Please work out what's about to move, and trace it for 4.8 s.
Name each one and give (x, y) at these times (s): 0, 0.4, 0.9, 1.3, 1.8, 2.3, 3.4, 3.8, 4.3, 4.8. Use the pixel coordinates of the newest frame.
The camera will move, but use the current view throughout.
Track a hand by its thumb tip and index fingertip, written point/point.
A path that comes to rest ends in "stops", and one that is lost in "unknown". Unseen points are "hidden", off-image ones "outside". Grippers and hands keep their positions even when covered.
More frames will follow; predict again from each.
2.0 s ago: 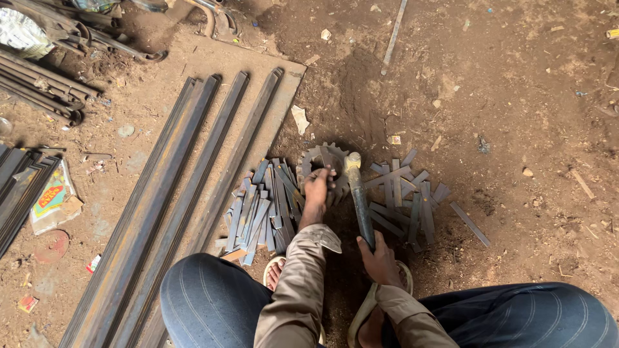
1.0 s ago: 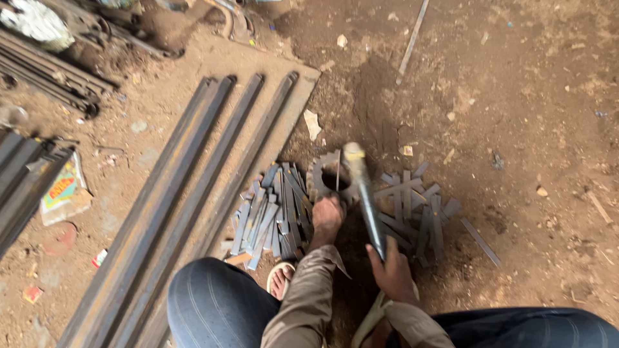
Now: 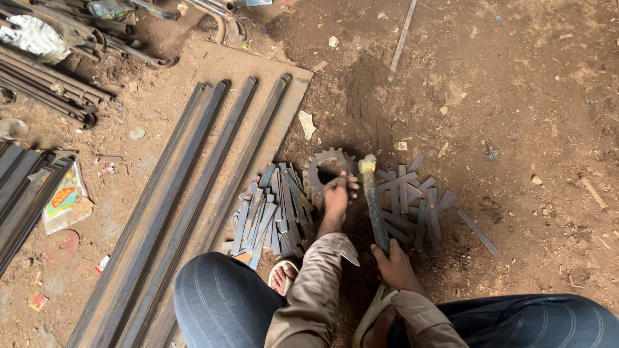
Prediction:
ball-peen hammer: (373, 203) (373, 206) (384, 203) (393, 186) (374, 192) (377, 199) (381, 204) (375, 203) (377, 204) (363, 195)
short flat metal strip: (345, 174) (340, 170) (342, 167) (338, 175) (334, 175) (326, 163) (329, 172) (329, 170) (335, 169) (328, 174)
left hand: (344, 174)/(355, 181) (336, 193)/(335, 197) (339, 195)/(338, 199) (339, 199)/(337, 204) (335, 198)/(334, 204) (323, 163)/(335, 177) (330, 179)/(330, 185) (334, 161)/(344, 174) (326, 191)/(323, 197) (326, 198)/(323, 198)
right hand: (373, 245)/(381, 251) (371, 247)/(378, 256) (372, 249)/(379, 244) (386, 242)/(388, 240) (376, 232)/(381, 230) (380, 238)/(398, 236) (378, 245)/(390, 248) (376, 247)/(387, 252) (372, 255)/(378, 258) (364, 237)/(374, 249)

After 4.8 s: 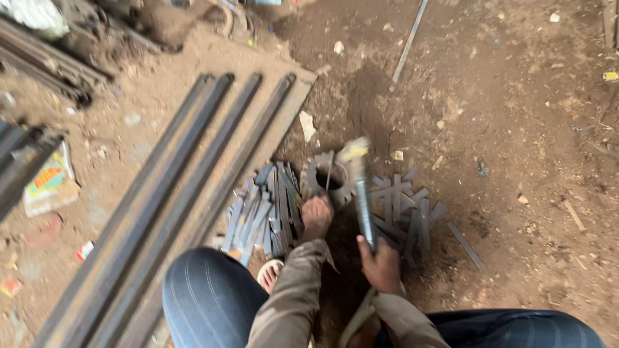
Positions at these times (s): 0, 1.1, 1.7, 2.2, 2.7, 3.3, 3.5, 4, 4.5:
ball-peen hammer: (363, 196) (360, 210) stops
short flat metal strip: (329, 174) (329, 151) (323, 175) (326, 171) (324, 173) (327, 176) (328, 174) (329, 166) (329, 171)
left hand: (324, 198)/(321, 198) (325, 170)/(328, 171) (330, 198)/(334, 203) (320, 196)/(317, 196) (327, 201)/(315, 197) (333, 196)/(319, 193) (328, 191)/(319, 199) (326, 165)/(345, 183) (330, 191)/(314, 185)
right hand: (361, 238)/(368, 250) (362, 244)/(373, 252) (363, 246)/(374, 253) (361, 249)/(372, 259) (364, 246)/(374, 258) (362, 246)/(370, 257) (361, 247)/(370, 259) (358, 248)/(367, 259) (362, 259)/(361, 251)

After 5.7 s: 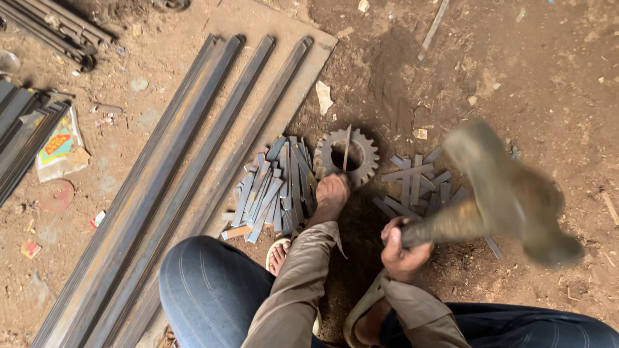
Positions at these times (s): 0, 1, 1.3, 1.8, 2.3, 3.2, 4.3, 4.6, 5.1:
ball-peen hammer: (464, 217) (387, 194) (383, 194) (384, 193) (374, 180) (351, 166) (394, 170) (358, 199) (371, 204)
short flat metal strip: (347, 150) (349, 162) (354, 158) (341, 149) (328, 156) (328, 168) (329, 194) (324, 192) (324, 181)
left hand: (343, 174)/(339, 185) (340, 177)/(348, 181) (351, 165)/(355, 170) (340, 163)/(347, 172) (328, 176)/(318, 186) (326, 186)/(322, 193) (329, 218)/(320, 209) (326, 216)/(320, 212) (319, 196)/(318, 203)
right hand: (392, 231)/(407, 224) (380, 231)/(398, 212) (376, 233)/(395, 211) (377, 233)/(396, 211) (371, 231)/(387, 207) (353, 206)/(364, 180) (374, 236)/(404, 209) (361, 243)/(373, 216) (367, 245)/(383, 218)

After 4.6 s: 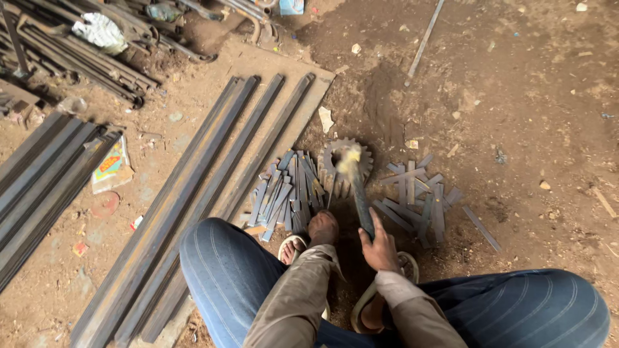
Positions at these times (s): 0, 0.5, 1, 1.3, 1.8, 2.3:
ball-peen hammer: (359, 193) (371, 199) (369, 200) (373, 199) (374, 201) (378, 193)
short flat metal strip: (331, 193) (331, 184) (342, 163) (350, 156) (349, 160) hidden
left hand: (332, 215)/(327, 213) (326, 197)/(325, 204) (346, 173)/(347, 187) (342, 159)/(355, 165) (345, 163)/(350, 164) (347, 160)/(345, 169)
right hand: (362, 233)/(374, 210) (368, 236)/(383, 212) (367, 242)/(382, 218) (368, 243)/(384, 220) (368, 243)/(386, 221) (373, 234)/(392, 212)

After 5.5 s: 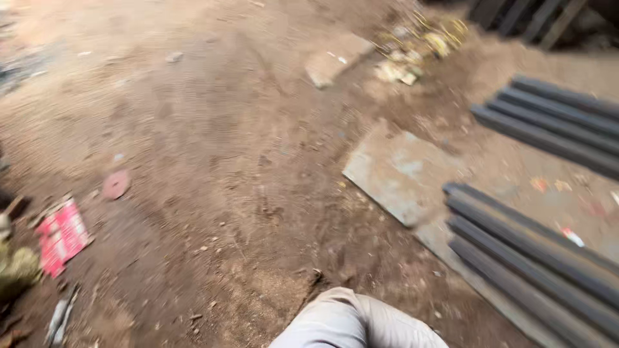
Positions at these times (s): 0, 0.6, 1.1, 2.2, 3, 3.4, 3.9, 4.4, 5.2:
right hand: (409, 330)/(423, 327) outside outside outside outside outside outside outside outside

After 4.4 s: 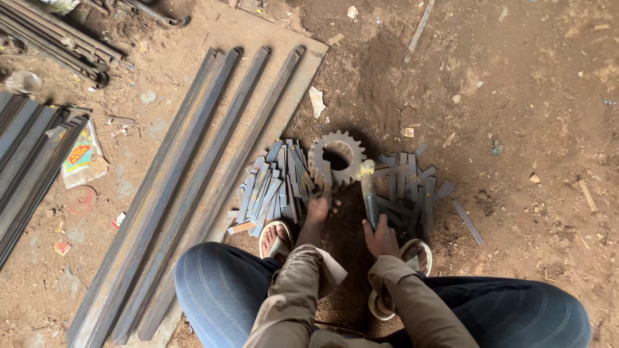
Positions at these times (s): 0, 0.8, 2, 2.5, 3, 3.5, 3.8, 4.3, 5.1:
ball-peen hammer: (369, 197) (369, 200) (368, 196) (369, 187) (365, 165) (363, 183) (363, 198) (365, 201) (346, 174)
short flat metal strip: (327, 179) (320, 170) (321, 152) (320, 158) (325, 161) (324, 164) (325, 158) (324, 163) (329, 174)
left hand: (329, 188)/(335, 194) (310, 171)/(307, 169) (324, 175)/(322, 183) (327, 179)/(328, 186) (331, 183)/(331, 187) (330, 183)/(324, 183) (330, 179)/(320, 183) (330, 176)/(330, 183) (329, 183)/(330, 192)
right hand: (365, 221)/(377, 222) (363, 224)/(375, 226) (359, 219)/(366, 220) (346, 205)/(355, 194) (356, 200)/(363, 189) (362, 216)/(372, 209) (364, 230)/(375, 229) (361, 228)/(370, 234) (348, 204)/(358, 182)

